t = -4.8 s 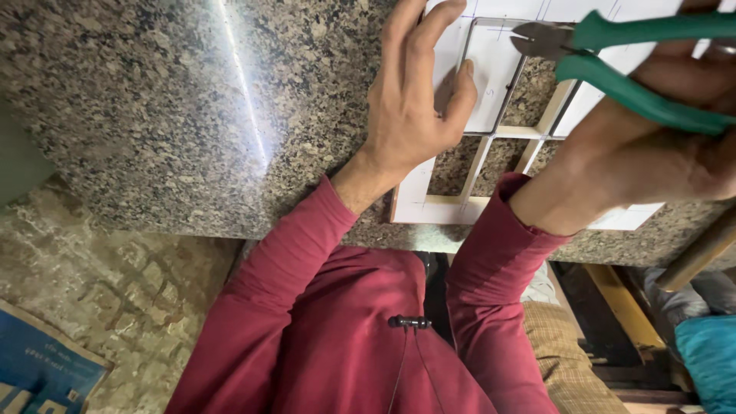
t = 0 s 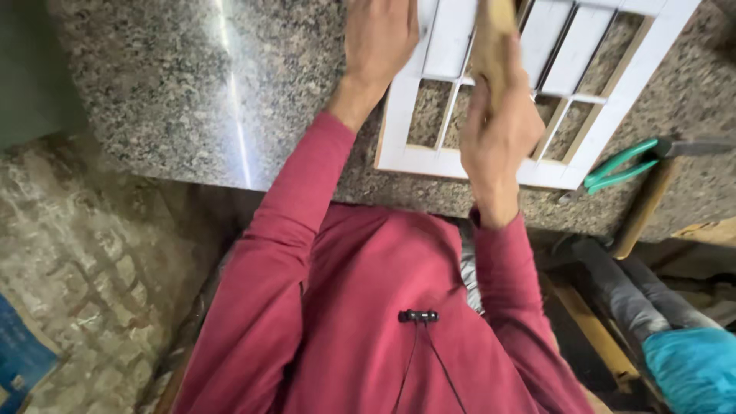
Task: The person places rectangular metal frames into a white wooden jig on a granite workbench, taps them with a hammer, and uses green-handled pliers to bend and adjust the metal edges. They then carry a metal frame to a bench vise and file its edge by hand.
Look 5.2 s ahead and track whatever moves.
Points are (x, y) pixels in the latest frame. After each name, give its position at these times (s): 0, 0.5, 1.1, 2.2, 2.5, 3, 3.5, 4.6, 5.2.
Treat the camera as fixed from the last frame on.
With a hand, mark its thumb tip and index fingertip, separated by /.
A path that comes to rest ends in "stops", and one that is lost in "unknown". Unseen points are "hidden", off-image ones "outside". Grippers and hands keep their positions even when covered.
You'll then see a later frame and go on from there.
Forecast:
white wooden jig: (523, 86) (531, 86) (525, 70) (520, 39) (525, 60) (520, 87) hidden (496, 83) (484, 82)
green-handled pliers: (619, 168) (619, 168) (619, 168) (619, 168) (619, 168) (620, 173) (621, 166) (518, 27) outside
wooden block: (497, 46) (494, 34) (617, 29) (602, 8) outside stops
left hand: outside/(410, 1) outside (450, 40)/(449, 12) (442, 29)/(444, 28) (441, 21)/(442, 18) (436, 4)/(443, 4) unknown
right hand: (476, 72)/(499, 37) (487, 105)/(501, 66) (609, 115)/(647, 88) (625, 98)/(651, 75) (668, 112)/(690, 108) (606, 174)/(654, 179) (670, 170)/(711, 138) (587, 22)/(662, 8) outside

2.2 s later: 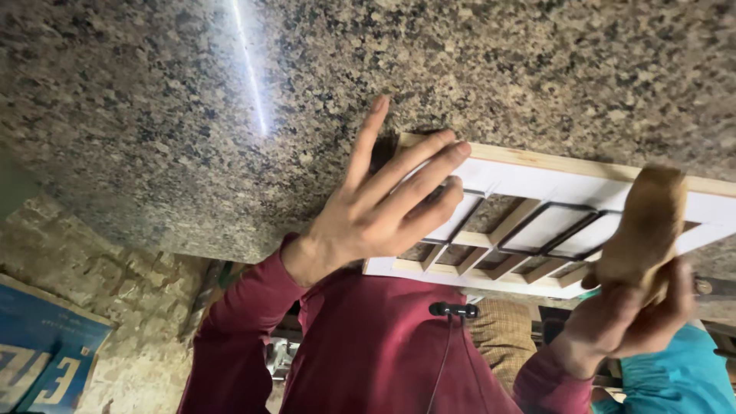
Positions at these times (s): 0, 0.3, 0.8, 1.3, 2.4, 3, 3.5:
white wooden jig: (529, 244) (532, 255) (530, 242) hidden (503, 234) (488, 232) (492, 232)
green-handled pliers: (589, 294) (589, 294) (639, 268) (603, 372) (505, 283) (493, 258) (496, 256)
wooden block: (644, 230) (700, 210) stops
left hand: (445, 188)/(447, 188) (446, 175)/(447, 172) (447, 140)/(456, 141) unknown
right hand: (642, 293)/(690, 262) (701, 275)/(733, 269) (627, 249)/(676, 270) (661, 365)/(723, 348) (605, 280)/(701, 300) (634, 281)/(665, 253) (666, 279)/(632, 240)

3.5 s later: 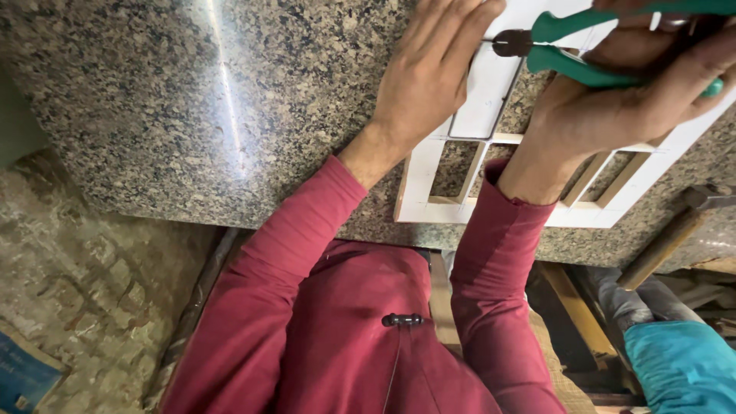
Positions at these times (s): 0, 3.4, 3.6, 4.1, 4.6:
white wooden jig: (523, 132) (539, 103) (543, 108) (539, 110) (489, 15)
green-handled pliers: (569, 48) outside stops
wooden block: (722, 36) (722, 36) (722, 36) outside outside
wooden-handled hammer: (673, 233) (690, 208) (692, 234) stops
rectangular metal frame: (587, 92) (587, 92) (587, 92) (582, 92) (583, 41)
small white wooden insert: (587, 93) (587, 93) (587, 93) (582, 92) (583, 42)
left hand: (463, 51)/outside (470, 7)/outside (477, 13)/outside (499, 224)/(521, 181) (367, 101)/(398, 73)
right hand: (728, 57)/(689, 24) (660, 202)/(703, 189) (690, 172)/(727, 161) outside outside

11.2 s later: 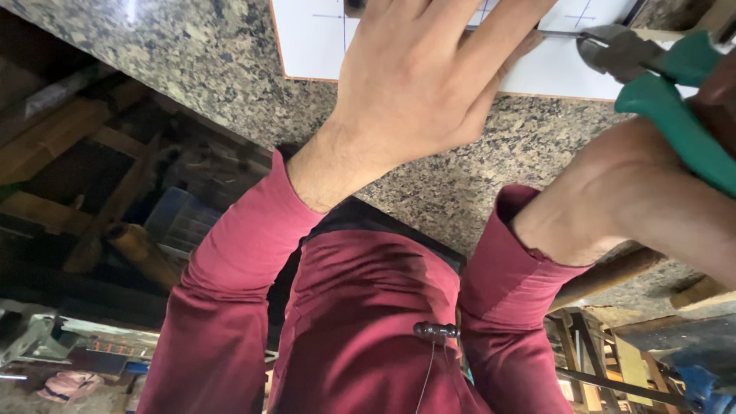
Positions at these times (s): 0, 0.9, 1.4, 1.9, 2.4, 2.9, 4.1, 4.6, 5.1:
white wooden jig: (541, 46) (560, 28) outside hidden outside outside hidden outside outside
green-handled pliers: (667, 80) (676, 215) (660, 221) (660, 221) (660, 221) (660, 221) (660, 221) (660, 221) (651, 197)
wooden-handled hammer: (609, 274) (618, 229) (621, 215) (660, 300) (599, 163) (660, 237) (643, 307) (603, 235) (614, 269)
rectangular metal frame: (587, 16) (587, 16) outside hidden hidden hidden hidden (491, 52) outside
small white wooden insert: (587, 12) (587, 12) outside outside outside outside hidden hidden hidden
left hand: (490, 50)/outside (479, 59)/outside (516, 134)/(543, 33) unknown
right hand: outside outside (573, 229)/(611, 238) (583, 297)/(574, 294) (508, 211)/(495, 209) (532, 234)/(515, 214) (587, 295)/(568, 294) (561, 242)/(598, 251) (637, 122)/(696, 129)

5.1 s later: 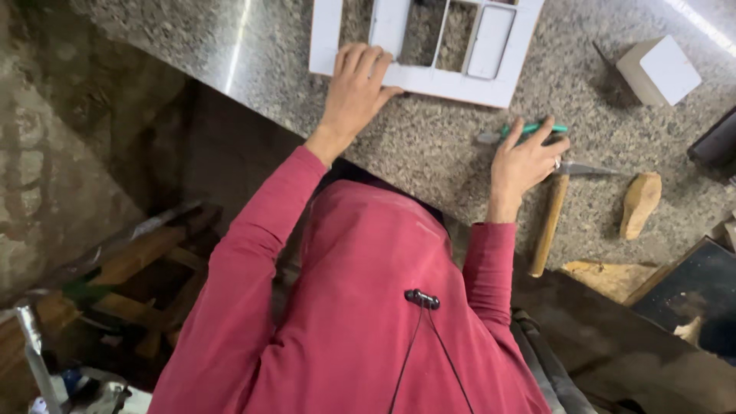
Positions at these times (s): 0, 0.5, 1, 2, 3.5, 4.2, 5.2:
white wooden jig: (428, 25) (430, 35) (424, 39) (424, 41) (434, 24) (436, 13) (468, 33)
green-handled pliers: (520, 132) (502, 136) (466, 21) (429, 34) (434, 66) (539, 49) (563, 152)
rectangular metal frame: (423, 32) (426, 37) (426, 37) (419, 38) (429, 39) outside (513, 158)
left hand: (400, 91)/(387, 57) (390, 40)/(386, 16) (388, 46)/(388, 20) (384, 67)/(389, 25) (386, 63)/(394, 30) (396, 54)/(401, 33) (489, 193)/(502, 187)
right hand: (522, 125)/(553, 121) (539, 126)/(544, 116) (525, 21)/(497, 30) outside/(460, 11) (473, 68)/(507, 34) (656, 89)/(685, 39) (581, 160)/(603, 146)

